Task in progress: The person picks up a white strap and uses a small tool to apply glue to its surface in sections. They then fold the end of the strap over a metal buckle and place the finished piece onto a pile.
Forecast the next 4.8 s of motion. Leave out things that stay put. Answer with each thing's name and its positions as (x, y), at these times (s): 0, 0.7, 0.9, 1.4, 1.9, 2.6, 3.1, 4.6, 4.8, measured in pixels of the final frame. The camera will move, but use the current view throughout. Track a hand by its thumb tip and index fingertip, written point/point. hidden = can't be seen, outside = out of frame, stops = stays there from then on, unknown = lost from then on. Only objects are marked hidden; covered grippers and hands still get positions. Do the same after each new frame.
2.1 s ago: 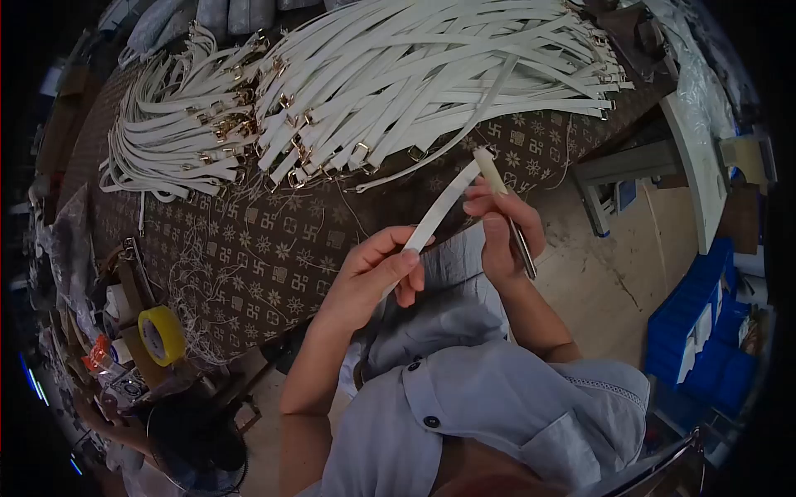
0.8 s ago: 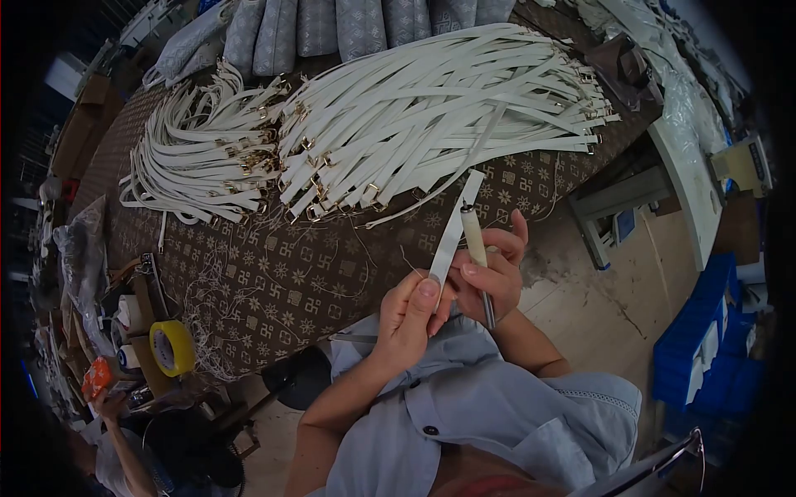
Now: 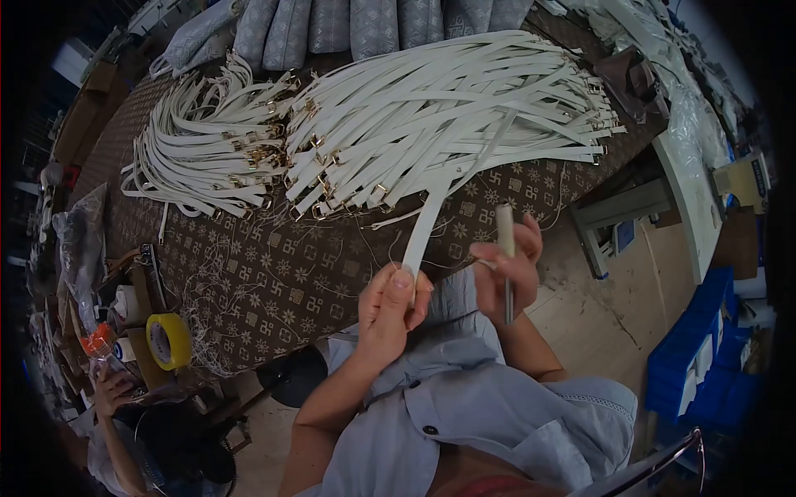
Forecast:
white strap with gold buckles: (409, 271) (333, 307) (323, 283) (334, 274) (343, 270) stops
metal pen-shaped tool with cream tip: (507, 262) (507, 242) (478, 239) (453, 217) (463, 217) (464, 251) stops
left hand: (395, 273)/(425, 289) (266, 334)/(272, 327) (251, 312)/(249, 303) (297, 297)/(287, 277) (413, 264)/(418, 249) (402, 245)/(395, 241) stops
right hand: (464, 261)/(477, 262) (483, 230)/(486, 236) (460, 232)/(454, 233) (449, 223)/(439, 211) (459, 222)/(455, 212) (443, 260)/(446, 250) stops

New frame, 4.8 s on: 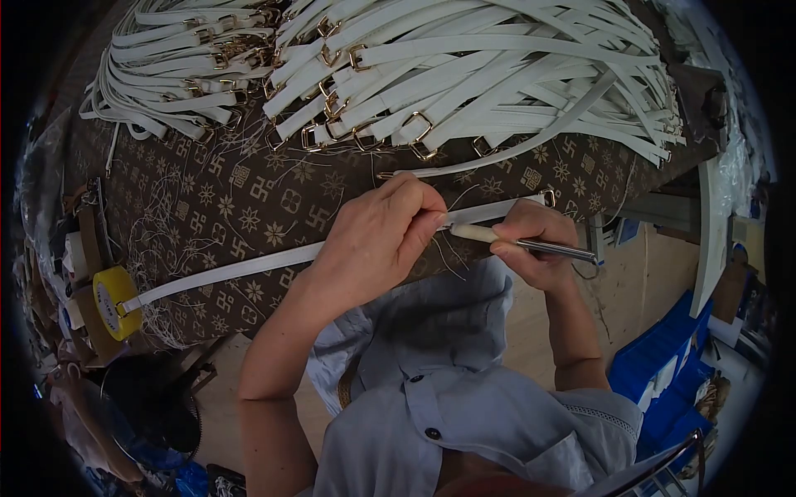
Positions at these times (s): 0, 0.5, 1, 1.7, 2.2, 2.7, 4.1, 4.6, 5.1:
metal pen-shaped tool with cream tip: (520, 242) (547, 208) (520, 241) (514, 254) stops
left hand: (440, 218)/(426, 209) (385, 231)/(389, 204) (406, 230)/(407, 221) (418, 235)/(412, 231) (418, 234)/(410, 231) unknown
right hand: (489, 251)/(499, 235) (541, 206)/(535, 182) (482, 251)/(483, 231) (475, 258)/(480, 246) stops

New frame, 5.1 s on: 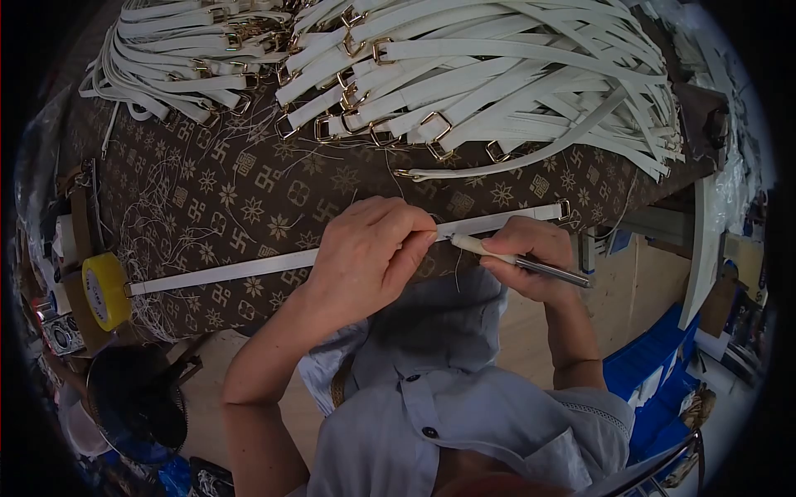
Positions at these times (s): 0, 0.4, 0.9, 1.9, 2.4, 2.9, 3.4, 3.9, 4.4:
metal pen-shaped tool with cream tip: (519, 261) (559, 248) (539, 222) (534, 258) (534, 258) (534, 258) (544, 254) (545, 253) (515, 261)
left hand: (426, 239)/(420, 233) (414, 243)/(414, 229) (451, 246)/(449, 232) (447, 228)/(439, 220) (449, 229)/(442, 223) (448, 229)/(442, 222) (433, 240)/(423, 205) (442, 237)/(440, 230) (435, 226)/(428, 215)
right hand: (480, 263)/(487, 248) (525, 254)/(532, 235) (508, 216)/(509, 196) (494, 258)/(501, 245) (495, 256)/(500, 245) (494, 256)/(501, 242) (505, 258)/(513, 243) (511, 255)/(517, 238) (477, 260)/(483, 245)

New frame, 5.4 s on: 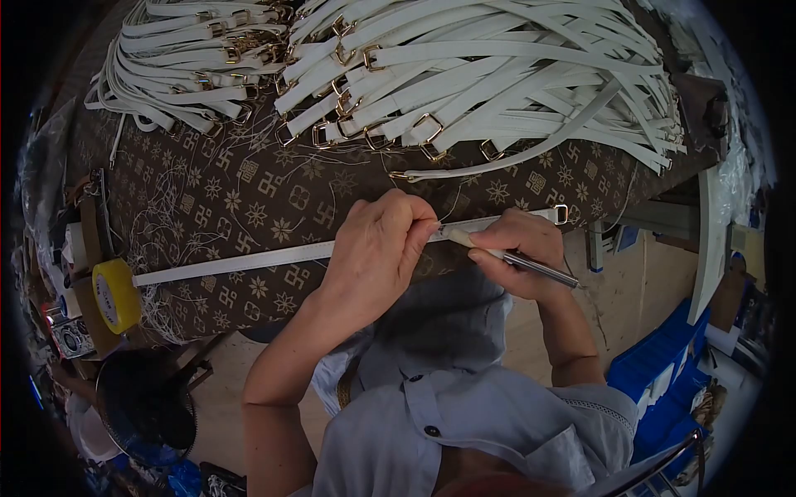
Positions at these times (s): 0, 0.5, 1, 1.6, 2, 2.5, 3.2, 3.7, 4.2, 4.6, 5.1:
white strap with gold buckles: (351, 246) (330, 249) (321, 258) (373, 95) hidden hidden hidden hidden hidden hidden hidden
white strap with gold buckles: hidden hidden hidden hidden hidden (509, 123) (343, 265) (338, 266) (343, 263) (346, 266) (347, 271)
metal pen-shaped tool with cream tip: (531, 245) (541, 239) (600, 224) (718, 85) (700, 119) (687, 224) (574, 212) (545, 233) (540, 238) (549, 246) (541, 250)
left hand: (429, 226)/(422, 215) (385, 256)/(379, 233) (367, 284)/(354, 263) (193, 197)/(208, 184) (172, 105)/(182, 74) (302, 180)/(282, 163) (158, 265)/(153, 273) (407, 254)/(398, 220) (395, 257)/(394, 242) (395, 276)/(411, 257) (394, 286)/(411, 265)

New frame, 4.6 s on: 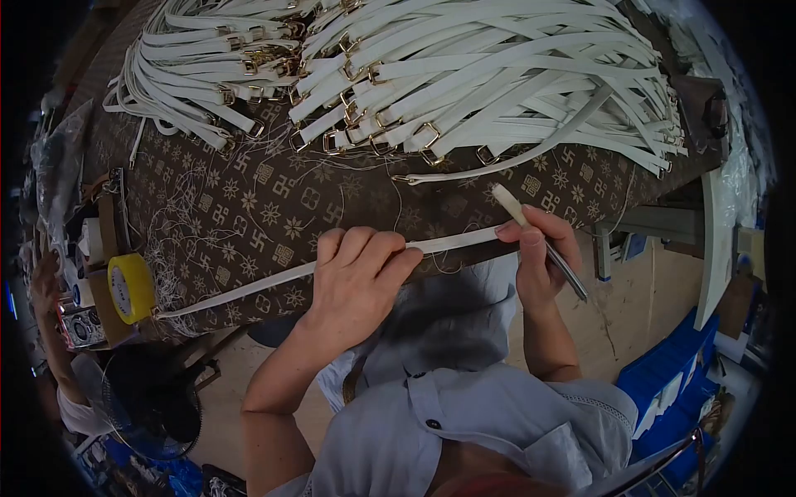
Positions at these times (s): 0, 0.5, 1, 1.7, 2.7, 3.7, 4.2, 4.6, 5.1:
left hand: (397, 271)/(412, 253) (396, 281)/(411, 261) (403, 280)/(410, 264) (436, 257)/(425, 246) (407, 264)/(408, 236) (411, 258)/(407, 255) (395, 255)/(383, 247) (433, 228)/(425, 220) (413, 252)/(410, 244)
right hand: (523, 229)/(524, 210) (509, 235)/(513, 217) (508, 234)/(511, 216) (499, 234)/(505, 220) stops

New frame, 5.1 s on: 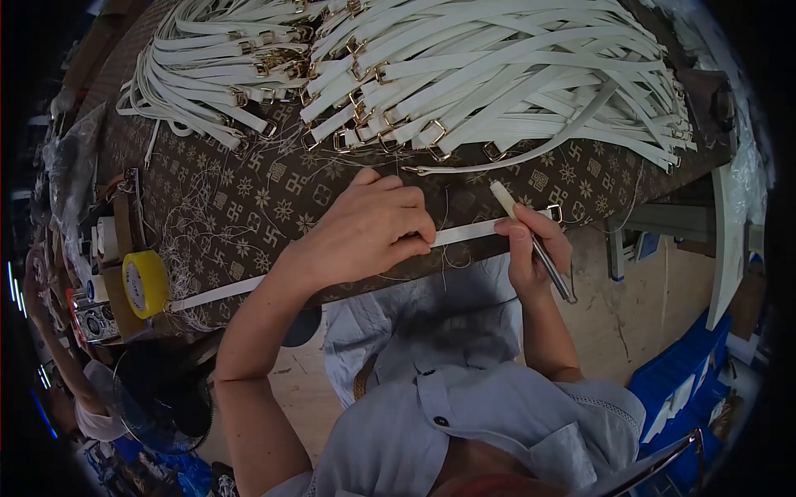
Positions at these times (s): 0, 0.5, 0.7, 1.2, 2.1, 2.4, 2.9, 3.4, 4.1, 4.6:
white strap with gold buckles: (361, 258) (363, 257) (366, 254) (362, 256) (383, 253) (384, 254) (388, 251) (385, 252) (399, 248) (381, 251)
left hand: (422, 246)/(419, 239) (424, 244)/(417, 240) (411, 244)/(404, 242) (405, 253)/(407, 246) (407, 250)/(420, 239) (421, 249)/(423, 240) (413, 250)/(415, 247) (427, 245)/(423, 240) (411, 252)/(419, 254) (420, 258)/(412, 243)

